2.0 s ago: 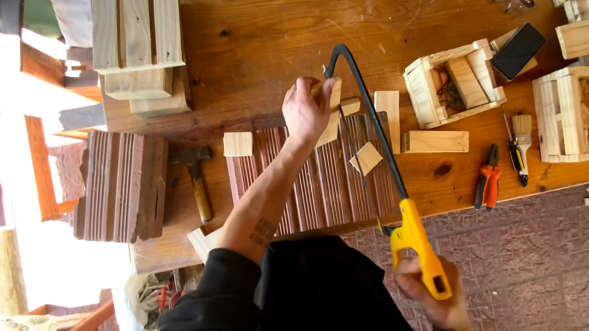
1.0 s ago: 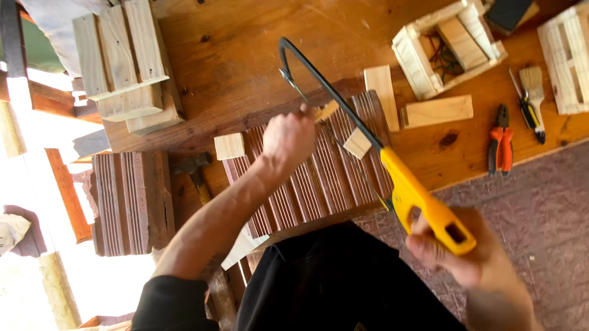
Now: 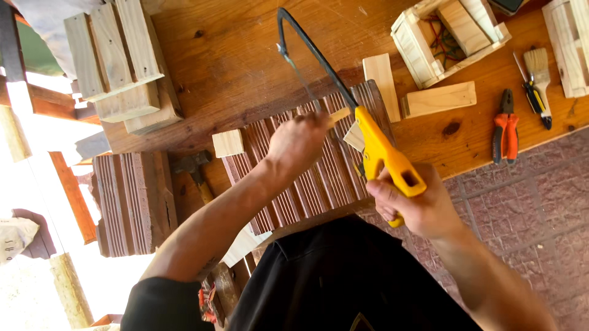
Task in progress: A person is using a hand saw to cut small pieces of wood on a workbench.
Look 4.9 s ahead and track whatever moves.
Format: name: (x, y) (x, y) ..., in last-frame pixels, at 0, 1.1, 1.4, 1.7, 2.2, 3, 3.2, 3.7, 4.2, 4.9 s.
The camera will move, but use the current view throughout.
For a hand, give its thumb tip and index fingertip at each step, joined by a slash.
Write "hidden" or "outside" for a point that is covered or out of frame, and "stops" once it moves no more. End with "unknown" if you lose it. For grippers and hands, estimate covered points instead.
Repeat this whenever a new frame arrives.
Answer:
hacksaw with yellow handle: (350, 109) (361, 191) (355, 183) (344, 184) (333, 138) (290, 127) (270, 107) (275, 116) (280, 114) (292, 93)
rectangular wooden plank: hidden (307, 121) (301, 128) (299, 133) (305, 132) (304, 115) (304, 115) (303, 113) (301, 111) (305, 116)
small narrow wooden strip: (339, 115) (327, 114) (324, 116) (322, 119) (321, 120) (321, 102) (322, 97) (320, 97) (317, 97) (320, 100)
left hand: (323, 134)/(319, 132) (306, 142)/(311, 127) (315, 156)/(308, 135) (291, 132)/(283, 118) (289, 102)/(287, 108) (281, 81)/(287, 92) (280, 80)/(287, 90) stops
right hand: (370, 190)/(387, 215) (392, 288)/(425, 299) (382, 273)/(396, 281) (369, 265)/(385, 269) (359, 220)/(372, 225) (354, 204)/(352, 202) (307, 183)/(317, 185) (343, 171)/(344, 188) (348, 182)/(347, 199) (343, 148)/(341, 160)

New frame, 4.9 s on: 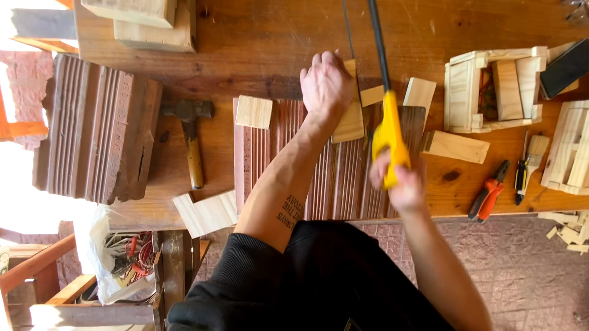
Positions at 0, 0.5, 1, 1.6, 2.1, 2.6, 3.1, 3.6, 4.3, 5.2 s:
hacksaw with yellow handle: (382, 87) (390, 85) (388, 126) (396, 136) (433, 96) (434, 119) (448, 101) (449, 112) stops
rectangular wooden plank: (347, 105) (348, 103) (348, 103) (348, 104) (350, 107) (358, 163) (391, 206) (410, 203) (409, 196) (407, 200)
small narrow wooden strip: (372, 96) (372, 90) (370, 95) (374, 96) (376, 101) (388, 162) (416, 212) (431, 200) (432, 196) (431, 202)
orange-handled pliers: (490, 191) (490, 191) (490, 191) (490, 191) (490, 191) (490, 191) (490, 191) (490, 191) (475, 244) (540, 292)
left hand: (337, 50)/(338, 66) (334, 52)/(334, 64) (337, 50)/(337, 66) (339, 53)/(337, 68) (346, 58)/(339, 72) (386, 110)/(365, 126) (418, 164)/(398, 169) (426, 163)/(423, 160) (435, 161)/(428, 146) (432, 161)/(427, 134)
right hand: (396, 166)/(384, 177) (407, 162)/(392, 171) (398, 236)/(389, 239) (413, 241)/(399, 244) (430, 190)/(415, 193) (435, 191)/(444, 194) (426, 161)/(438, 159) (474, 205)/(500, 206) (461, 255)/(458, 249) (485, 294)/(494, 268)

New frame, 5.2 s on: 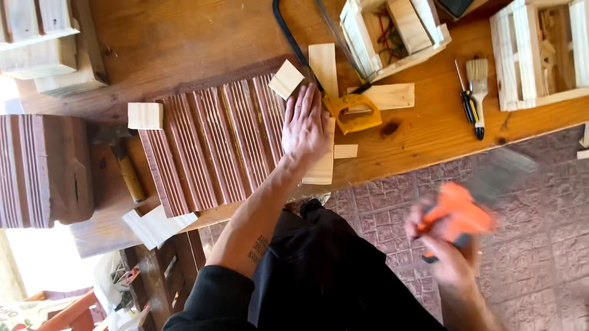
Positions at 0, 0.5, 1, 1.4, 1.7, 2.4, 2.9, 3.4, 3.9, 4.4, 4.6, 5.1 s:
rectangular wooden plank: (321, 156) (322, 148) (321, 139) (323, 144) (310, 139) (274, 144) (266, 138) (275, 143) (288, 157) (287, 168) (293, 171) (310, 154)
small narrow wooden strip: (346, 151) (346, 147) (345, 137) (347, 143) (334, 136) (304, 144) (293, 146) (299, 163) (309, 181) (306, 187) (311, 188) (328, 173)
orange-handled pliers: (465, 207) (497, 230) (387, 179) (383, 131) (366, 115) (347, 173) (337, 186) (332, 198) (322, 221) (319, 226) (323, 227) (342, 212)
left hand: (326, 109)/(316, 86) (326, 102)/(314, 78) (323, 99)/(315, 82) (323, 108)/(319, 104) (312, 124)/(283, 101) (292, 125)/(279, 136) (280, 127)/(260, 132) (290, 141)/(273, 144) (301, 160)/(280, 161) (298, 147)/(285, 175) (304, 142)/(290, 175) (314, 135)/(306, 156)
right hand: (413, 227)/(419, 197) (428, 247)/(427, 214) (371, 208)/(368, 206) (357, 146)/(362, 144) (341, 133)/(346, 135) (350, 184)/(343, 176) (342, 194)/(331, 190) (346, 201)/(320, 194) (309, 240)/(310, 229) (309, 250)/(311, 236) (312, 249)/(312, 236) (330, 232)/(330, 219)

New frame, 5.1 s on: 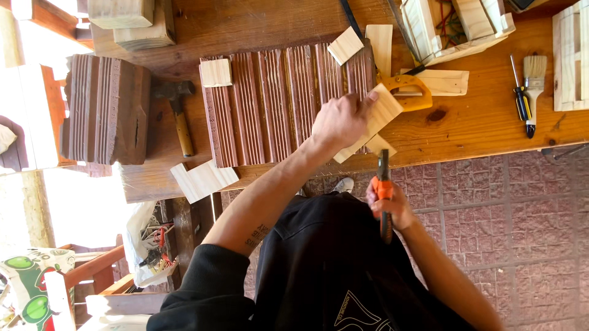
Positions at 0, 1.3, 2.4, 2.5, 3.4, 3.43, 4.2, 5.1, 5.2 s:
rectangular wooden plank: (370, 121) (383, 133) (384, 132) (384, 132) (386, 133) (385, 133) (382, 130) (386, 129) (387, 129)
small narrow wooden strip: (380, 146) (385, 156) (384, 157) (384, 157) (383, 162) (382, 162) (386, 154) stops
orange-handled pliers: (384, 191) (379, 190) (379, 189) (379, 189) (376, 189) (376, 189) (388, 198) (390, 203) (388, 204)
left hand: (380, 100)/(363, 125) (382, 106)/(355, 81) (377, 106)/(353, 76) (376, 104)/(352, 75) (377, 108)/(356, 78) (376, 108)/(356, 79) (372, 100)/(354, 70) stops
right hand: (369, 208)/(370, 197) (369, 206)/(365, 188) (371, 203)/(370, 187) (373, 203)/(371, 188) (367, 205)/(365, 185) (366, 205)/(365, 185) (381, 210)/(376, 191) (383, 235)/(377, 217) (381, 235)/(375, 211)

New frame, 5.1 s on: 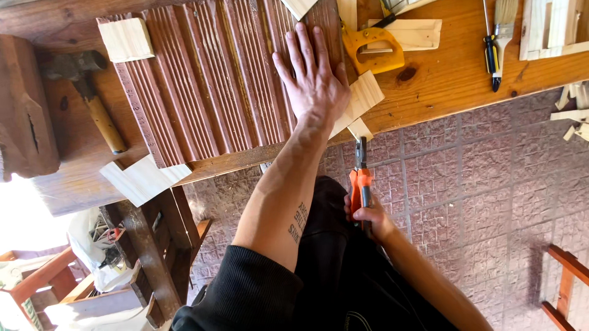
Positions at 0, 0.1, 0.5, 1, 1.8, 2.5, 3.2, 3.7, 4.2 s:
rectangular wooden plank: (354, 103) (356, 103) (356, 100) (348, 98) (353, 82) (353, 102) (317, 61) outside (214, 65)
small narrow wooden strip: (360, 131) (360, 132) (351, 131) (349, 128) (359, 115) (363, 131) (341, 105) (353, 72) (294, 19)
orange-handled pliers: (361, 181) (359, 181) (349, 175) (350, 166) (361, 158) (365, 177) (347, 152) (356, 127) (318, 86)
left hand: (344, 64)/(314, 27) (345, 65)/(315, 27) (344, 62)/(314, 24) (332, 61)/(309, 25) (366, 83)/(345, 48) (379, 116)/(363, 81) (337, 75)/(309, 61) outside (220, 16)/outside
right hand: (356, 216)/(349, 197) (354, 214)/(346, 189) (339, 182)/(339, 177) (348, 188)/(339, 159) (354, 180)/(349, 162) (354, 202)/(353, 179) (339, 188)/(337, 166) (335, 154)/(347, 134) (294, 112)/(309, 92)

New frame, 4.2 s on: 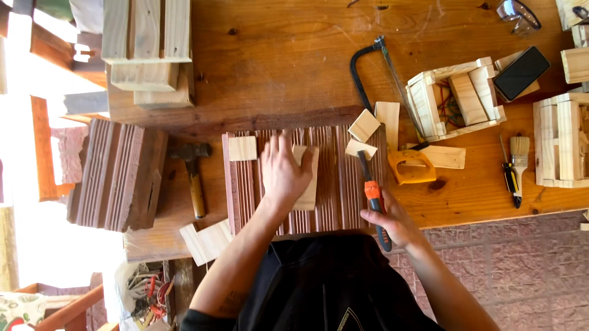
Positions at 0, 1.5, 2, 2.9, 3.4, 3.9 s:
rectangular wooden plank: (306, 177) (304, 179) (298, 182) (301, 175) (406, 202) (463, 190)
small narrow wooden strip: (361, 149) (359, 132) hidden hidden hidden hidden
square wooden block: (364, 125) (361, 122) (262, 169) (256, 153) (280, 172) (417, 246)
square wooden block: (243, 148) (243, 148) (243, 148) (229, 140) (276, 170) (419, 248)
orange-handled pliers: (373, 195) (355, 183) stops
left hand: (316, 149)/(295, 133) (292, 179)/(293, 172) (264, 168)/(258, 162) (263, 175)/(252, 133) (292, 184)/(283, 154) (431, 262)/(423, 232)
right hand: (356, 215)/(365, 197) (353, 135)/(360, 120) (298, 192)/(291, 174) (285, 187)/(302, 162) (396, 204)/(414, 190) (464, 194)/(475, 193)

